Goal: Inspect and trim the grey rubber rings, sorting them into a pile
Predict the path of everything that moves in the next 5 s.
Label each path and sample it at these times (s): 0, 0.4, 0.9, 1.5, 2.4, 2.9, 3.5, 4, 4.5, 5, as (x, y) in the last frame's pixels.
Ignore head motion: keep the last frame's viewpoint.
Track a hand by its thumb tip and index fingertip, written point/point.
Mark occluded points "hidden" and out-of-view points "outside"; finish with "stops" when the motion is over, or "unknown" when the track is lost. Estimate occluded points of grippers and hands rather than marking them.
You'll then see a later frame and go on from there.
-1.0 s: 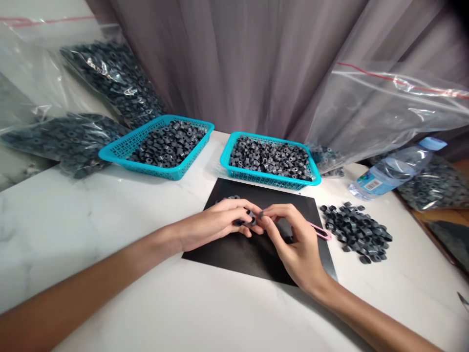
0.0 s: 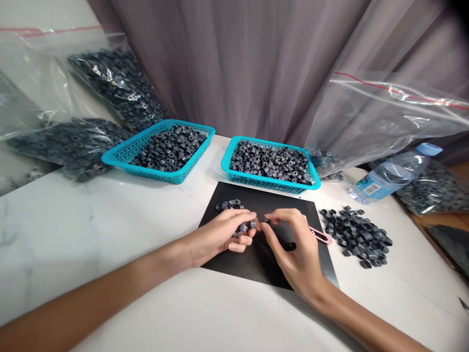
handful of grey rubber rings: (244, 228) (246, 232) (244, 225) (247, 227) (245, 219) (243, 215) (229, 200) (234, 206) (245, 222) (233, 206)
left hand: (260, 213)/(258, 225) (261, 214)/(260, 228) (263, 211)/(262, 223) (260, 211)/(265, 219) (258, 209)/(256, 220) (260, 208)/(257, 221) (242, 188)/(245, 192) (246, 194)/(253, 199) (254, 205)/(263, 215) (249, 196)/(254, 200)
right hand: (269, 226)/(268, 220) (270, 231)/(258, 227) (268, 233)/(262, 223) (266, 232)/(270, 216) (262, 229)/(264, 217) (262, 225)/(261, 223) (248, 243)/(235, 223) (263, 231)/(256, 232) (272, 223)/(269, 218) (258, 232)/(251, 217)

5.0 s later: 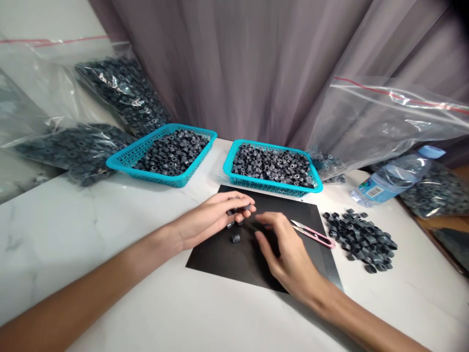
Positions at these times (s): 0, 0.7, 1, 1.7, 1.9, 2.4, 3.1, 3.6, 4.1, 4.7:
handful of grey rubber rings: (237, 210) (248, 224) (252, 229) (243, 216) (243, 214) (245, 216) (249, 222) (251, 223) (251, 226) (250, 238)
left hand: (252, 201)/(257, 204) (264, 212)/(258, 227) (266, 213)/(266, 228) (266, 216)/(261, 224) (266, 216)/(261, 222) (267, 219)/(263, 223) (270, 223)/(269, 222) (271, 226)/(275, 224) (271, 229)/(278, 227) (257, 218)/(259, 232)
right hand: (261, 237)/(255, 222) (270, 224)/(270, 219) (268, 225)/(266, 218) (274, 223)/(274, 216) (275, 222)/(273, 214) (276, 225)/(271, 220) (272, 226)/(269, 225) (284, 221)/(275, 214) (284, 224)/(281, 217) (279, 228)/(265, 206)

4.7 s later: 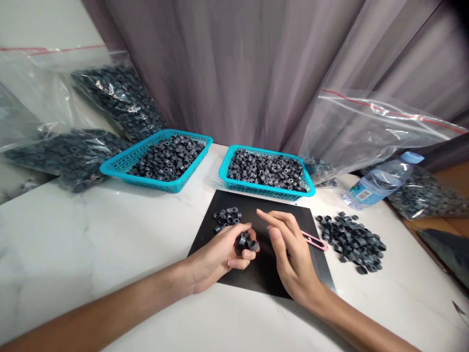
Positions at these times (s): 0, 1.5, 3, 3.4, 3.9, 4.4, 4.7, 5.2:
handful of grey rubber rings: (245, 242) (241, 240) (239, 228) (240, 234) (231, 219) (238, 229) (244, 243) (243, 239)
left hand: (251, 223)/(254, 236) (255, 216)/(248, 236) (251, 202)/(247, 235) (254, 206)/(245, 230) (246, 201)/(246, 220) (251, 209)/(253, 230) (259, 218)/(258, 239) (255, 216)/(258, 235)
right hand: (273, 232)/(259, 211) (259, 246)/(247, 237) (267, 235)/(258, 231) (257, 256)/(243, 242) (265, 234)/(261, 227) (267, 233)/(263, 235) (265, 239)/(262, 229) (264, 235)/(262, 224)

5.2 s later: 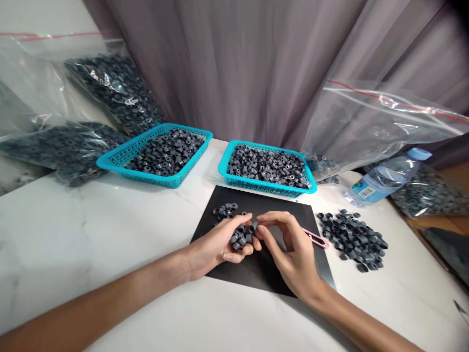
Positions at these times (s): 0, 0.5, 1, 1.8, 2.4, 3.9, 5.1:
handful of grey rubber rings: (243, 236) (241, 240) (214, 198) (241, 240) (240, 239) (244, 233) (205, 193)
left hand: (255, 213)/(257, 232) (254, 213)/(260, 239) (230, 186)/(220, 199) (250, 223)/(253, 234) (252, 226)/(255, 237) (255, 216)/(254, 228) (222, 182)/(221, 194)
right hand: (264, 231)/(262, 221) (270, 222)/(260, 214) (253, 236)/(238, 221) (255, 238)/(249, 232) (253, 237)/(250, 234) (259, 231)/(259, 226) (235, 260)/(214, 242)

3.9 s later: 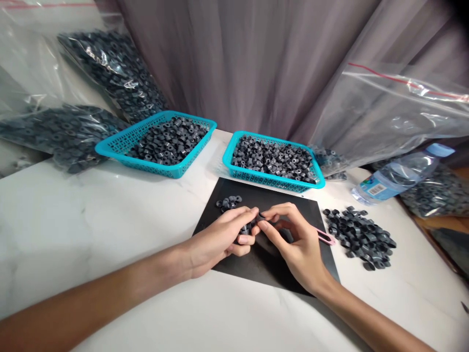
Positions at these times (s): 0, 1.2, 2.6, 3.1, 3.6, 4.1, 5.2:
handful of grey rubber rings: (248, 227) (208, 184) (201, 199) (222, 210) (231, 217) (232, 215) (236, 223)
grey rubber ring: hidden hidden (233, 222) (251, 209) (252, 210) (246, 219) (247, 226)
left hand: (260, 210)/(258, 222) (225, 173)/(224, 185) (220, 209)/(211, 211) (242, 201)/(236, 207) (244, 200)/(244, 208) (246, 196)/(247, 209) (248, 201)/(246, 214)
right hand: (264, 225)/(264, 220) (237, 253)/(216, 235) (241, 224)/(236, 228) (257, 220)/(260, 222) (252, 218)/(256, 217) (250, 226)/(250, 227) (249, 231)/(248, 231)

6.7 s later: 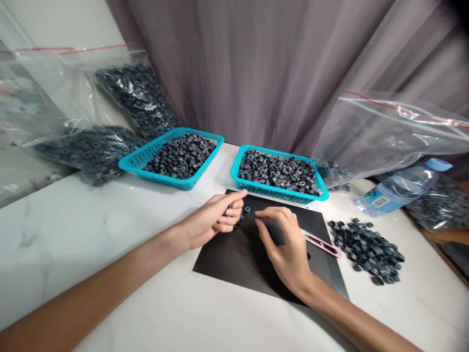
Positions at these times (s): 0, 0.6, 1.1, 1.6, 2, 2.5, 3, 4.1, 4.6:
handful of grey rubber rings: (229, 208) (241, 222) (247, 225) (247, 226) (246, 226) (224, 201) (224, 202) (231, 216) (231, 209)
left hand: (251, 193)/(235, 208) (258, 203)/(256, 221) (261, 203)/(260, 218) (261, 205)/(262, 221) (261, 205)/(258, 224) (236, 186)/(237, 191) (247, 199)/(226, 215) (242, 224)/(239, 222) (251, 208)/(242, 214)
right hand: (263, 222)/(257, 219) (264, 224)/(263, 218) (265, 221)/(266, 211) (263, 220)/(262, 211) (263, 220)/(263, 215) (254, 230)/(245, 226) (249, 232)/(243, 234) (252, 226)/(250, 230) (262, 220)/(259, 222)

